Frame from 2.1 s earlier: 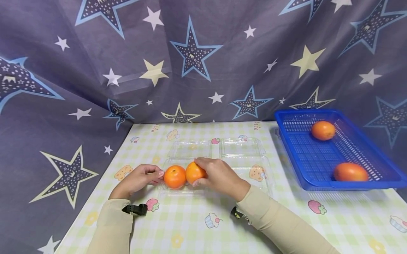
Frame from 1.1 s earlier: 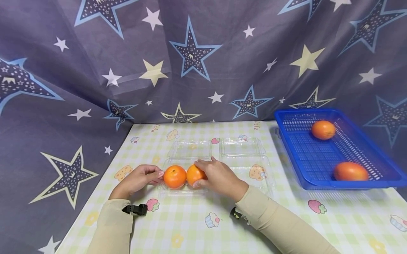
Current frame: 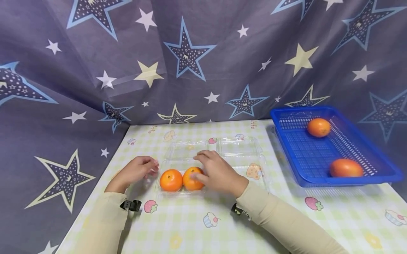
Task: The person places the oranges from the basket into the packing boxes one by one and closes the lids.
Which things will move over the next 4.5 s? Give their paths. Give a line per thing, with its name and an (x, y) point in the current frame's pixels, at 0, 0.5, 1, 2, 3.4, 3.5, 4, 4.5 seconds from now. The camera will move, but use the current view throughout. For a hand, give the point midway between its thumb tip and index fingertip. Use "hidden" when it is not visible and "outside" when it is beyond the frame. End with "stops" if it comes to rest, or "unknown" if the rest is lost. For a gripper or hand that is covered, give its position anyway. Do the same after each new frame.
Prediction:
left hand: (154, 163) (157, 145) (162, 147) (157, 140) (150, 145) (150, 147) (149, 154) (148, 159)
right hand: (188, 166) (197, 149) (198, 150) (201, 147) (202, 149) (202, 150) (202, 154) (202, 158)

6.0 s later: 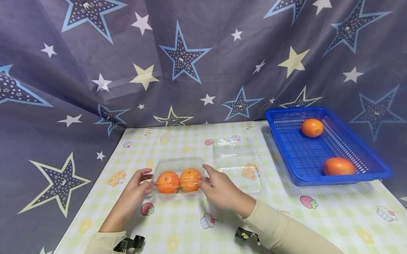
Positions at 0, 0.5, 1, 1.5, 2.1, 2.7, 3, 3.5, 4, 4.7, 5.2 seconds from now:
left hand: (148, 175) (150, 182) (149, 185) (147, 184) (147, 192) stops
right hand: (196, 171) (196, 172) (195, 175) (193, 174) (193, 178) (188, 189) stops

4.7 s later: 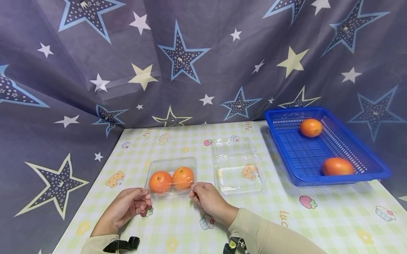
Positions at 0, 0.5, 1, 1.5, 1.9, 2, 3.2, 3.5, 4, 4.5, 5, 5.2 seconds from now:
left hand: (145, 193) (145, 193) (143, 192) (143, 192) (135, 180) (136, 173) (172, 146) (176, 147) (193, 149) (203, 158) (208, 169) (210, 173)
right hand: (187, 190) (187, 190) (185, 189) (184, 189) (185, 195) (185, 196) (204, 165) (210, 158) (227, 145) (246, 134) (259, 127) (263, 127)

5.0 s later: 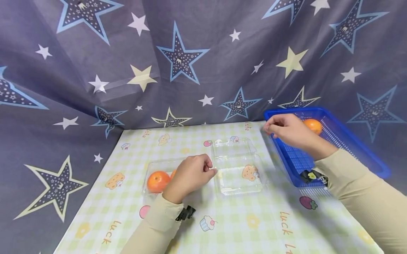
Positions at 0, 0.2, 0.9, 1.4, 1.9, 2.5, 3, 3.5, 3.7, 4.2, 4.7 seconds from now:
orange: (313, 126) (313, 126) hidden hidden (308, 123) (306, 126) (307, 130) (305, 133) (304, 135) (300, 137) (298, 137)
left hand: (208, 170) (210, 174) (211, 181) stops
right hand: (259, 128) (263, 127) (277, 122) (289, 122) (298, 122) (298, 126) (302, 131) (299, 134) (299, 132) (295, 141) (292, 139)

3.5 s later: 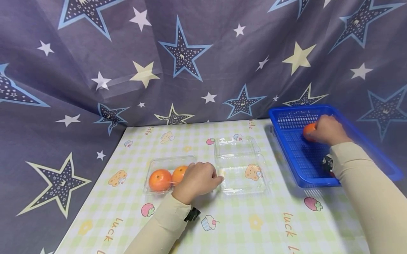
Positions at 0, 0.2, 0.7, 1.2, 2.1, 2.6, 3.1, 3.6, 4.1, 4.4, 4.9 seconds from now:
orange: (311, 132) (310, 134) (306, 136) (304, 136) (307, 132) (314, 125) stops
right hand: (305, 133) (305, 131) (301, 140) (298, 138) (300, 131) (305, 125) (307, 126) (307, 124) (305, 124) (305, 124) (300, 125)

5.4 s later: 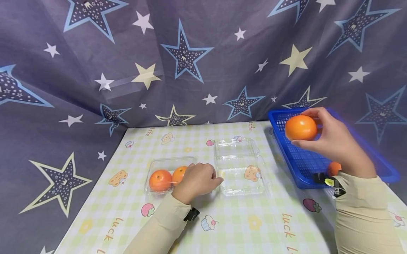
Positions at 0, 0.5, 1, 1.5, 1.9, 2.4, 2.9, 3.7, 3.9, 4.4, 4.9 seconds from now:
orange: (301, 129) (295, 130) (290, 133) (276, 139) (270, 143) (261, 150) (256, 154) (247, 162) (245, 164) (238, 170) (235, 173)
right hand: (292, 129) (287, 130) (277, 134) (266, 140) (259, 143) (252, 150) (247, 155) (239, 162) (237, 164) (232, 169) (229, 172)

